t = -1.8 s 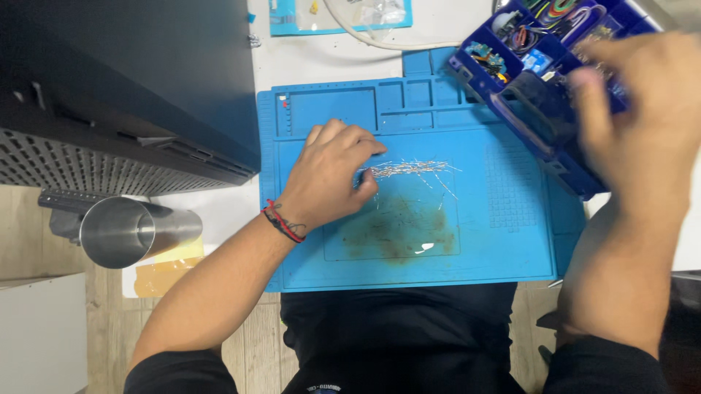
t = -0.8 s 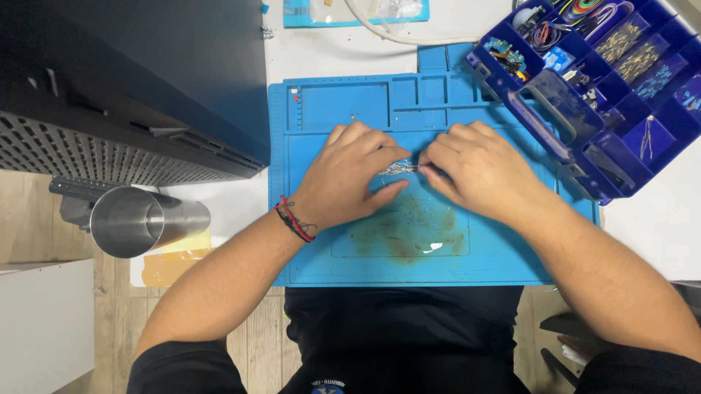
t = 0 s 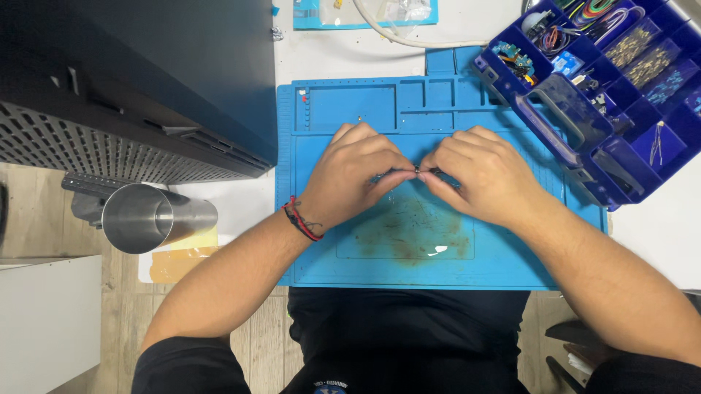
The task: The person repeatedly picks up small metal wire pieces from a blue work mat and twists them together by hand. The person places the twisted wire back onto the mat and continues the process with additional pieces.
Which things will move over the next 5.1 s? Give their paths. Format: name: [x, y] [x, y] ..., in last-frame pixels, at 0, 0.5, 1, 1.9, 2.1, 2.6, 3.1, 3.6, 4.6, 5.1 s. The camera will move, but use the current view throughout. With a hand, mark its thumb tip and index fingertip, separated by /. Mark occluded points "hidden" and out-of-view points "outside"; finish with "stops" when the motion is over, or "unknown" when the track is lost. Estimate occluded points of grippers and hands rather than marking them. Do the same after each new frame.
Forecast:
small wire piece with bead: [417, 171] [419, 171] [444, 132] hidden hidden hidden hidden hidden hidden hidden
left hand: [409, 175]/[408, 170] [413, 174]/[408, 173] [393, 163]/[395, 151] [410, 174]/[408, 177] [413, 173]/[410, 176] [413, 160]/[410, 161] [409, 162]/[408, 160] [409, 165]/[408, 163] [416, 172]/[416, 169] [418, 174]/[421, 167]
right hand: [420, 173]/[430, 170] [421, 173]/[429, 173] [453, 134]/[454, 135] [672, 57]/outside [677, 47]/outside [454, 161]/[463, 133] [427, 159]/[428, 158] [434, 154]/[431, 155] [426, 167]/[428, 168] [425, 169]/[426, 170]

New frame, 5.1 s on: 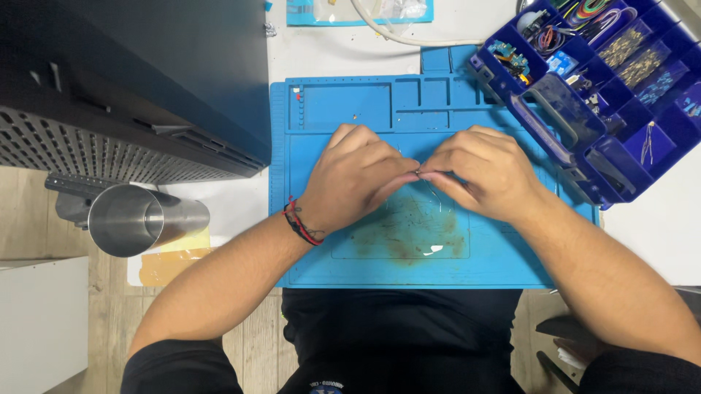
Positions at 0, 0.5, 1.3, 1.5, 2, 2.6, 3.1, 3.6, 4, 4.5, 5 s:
bunch of thin silver wire pieces: hidden hidden [430, 172] [430, 172] [430, 172] [430, 172] [416, 173] [417, 174] [415, 174] [417, 174] hidden
small wire piece with bead: [418, 172] [420, 170] [633, 77] [688, 53] hidden hidden hidden hidden hidden hidden hidden
left hand: [415, 175]/[418, 167] [411, 171]/[418, 167] [414, 170]/[415, 155] [415, 171]/[414, 158] [403, 172]/[413, 158] [395, 180]/[399, 169] [403, 176]/[403, 167] [406, 168]/[411, 163] stops
right hand: [422, 169]/[423, 170] [426, 167]/[426, 169] outside outside [680, 54]/[682, 34] [431, 167]/[431, 160] [424, 164]/[434, 165] [419, 169]/[421, 164] stops

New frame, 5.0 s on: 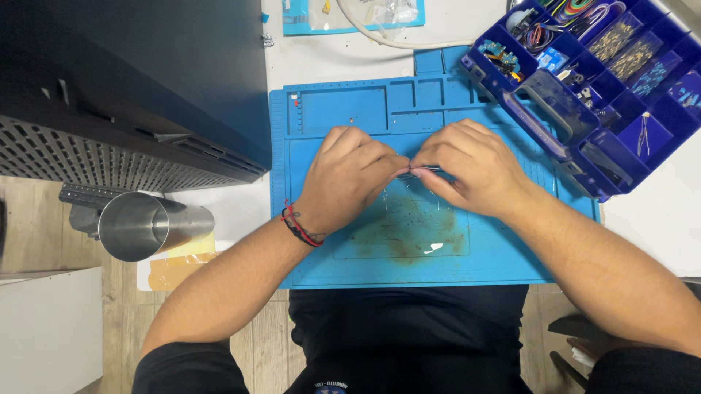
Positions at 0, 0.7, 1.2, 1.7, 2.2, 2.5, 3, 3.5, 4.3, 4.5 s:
left hand: [405, 167]/[403, 164] [405, 171]/[404, 167] [403, 168]/[396, 169] [406, 169]/[405, 168] [408, 172]/[406, 172] [406, 172]/[411, 172] [409, 175]/[410, 157] [413, 179]/[406, 173] [389, 175]/[398, 158] [384, 181]/[409, 155]
right hand: [415, 167]/[416, 164] [418, 165]/[416, 161] [414, 165]/[416, 164] [416, 161]/[417, 160] [417, 169]/[420, 168] [419, 168]/[421, 166] [437, 151]/[457, 156] [655, 60]/[655, 74] [429, 185]/[424, 158] [422, 189]/[416, 159]

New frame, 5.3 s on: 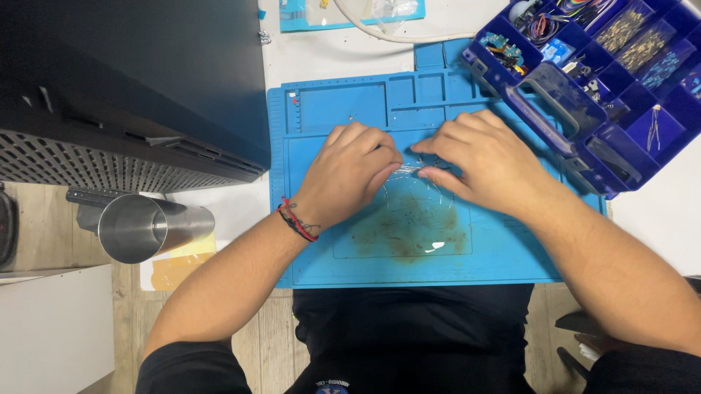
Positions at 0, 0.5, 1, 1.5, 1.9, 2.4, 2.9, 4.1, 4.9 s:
bunch of thin silver wire pieces: [406, 171] [416, 169] [418, 170] stops
left hand: [397, 167]/[389, 168] [406, 170]/[403, 166] [405, 167]/[406, 167] [405, 172]/[403, 171] [403, 167]/[401, 166] [405, 172]/[405, 171] [405, 173]/[405, 171] [403, 163]/[399, 157] [395, 161]/[404, 153]
right hand: [420, 172]/[422, 153] [419, 165]/[421, 156] [415, 166]/[419, 163] [419, 166]/[422, 169] [428, 160]/[428, 162] [416, 167]/[412, 164] [415, 168]/[415, 169] outside [582, 79]/[612, 96]

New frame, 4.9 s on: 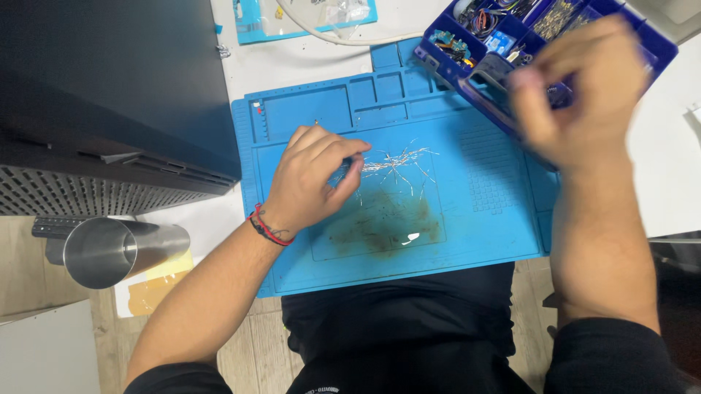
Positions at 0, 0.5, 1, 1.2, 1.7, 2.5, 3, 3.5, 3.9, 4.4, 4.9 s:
bunch of thin silver wire pieces: [392, 163] [392, 163] [360, 167] [362, 167] [365, 167] hidden hidden hidden hidden hidden hidden
left hand: [359, 157]/[366, 149] [352, 157]/[361, 146] [357, 165]/[361, 150] [359, 165]/[361, 147] [368, 166]/[366, 155] [363, 163]/[360, 168] [362, 164]/[353, 169] [364, 168]/[364, 167] [363, 165]/[369, 161] [363, 166]/[369, 164] [365, 162]/[368, 157]
right hand: [518, 64]/[546, 77] [394, 172]/[387, 149] [382, 168]/[387, 164] [380, 160]/[386, 158] [381, 155]/[377, 156] [371, 162]/[372, 161] [372, 161]/[372, 162] [376, 160]/[376, 161] [378, 156]/[379, 157] [380, 157]/[377, 161] [371, 170]/[375, 154]

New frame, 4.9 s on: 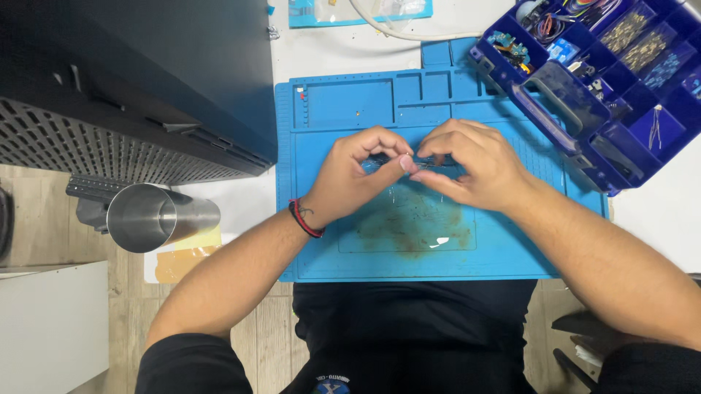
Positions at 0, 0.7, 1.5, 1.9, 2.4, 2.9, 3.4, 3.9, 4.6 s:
small wire piece with bead: [415, 160] [422, 161] [421, 160] [423, 164] [424, 159] [472, 119] hidden hidden hidden
left hand: [410, 160]/[413, 155] [417, 165]/[418, 164] [414, 165]/[417, 164] [415, 166]/[419, 165] [413, 164]/[417, 159] [400, 146]/[402, 143] [410, 151]/[408, 149] [405, 171]/[415, 150] [372, 176]/[369, 155]
right hand: [413, 169]/[420, 154] [423, 157]/[427, 157] [424, 157]/[427, 157] [428, 155]/[431, 157] [432, 150]/[439, 157] [506, 109]/[491, 119] outside [691, 15]/outside [427, 174]/[419, 148]

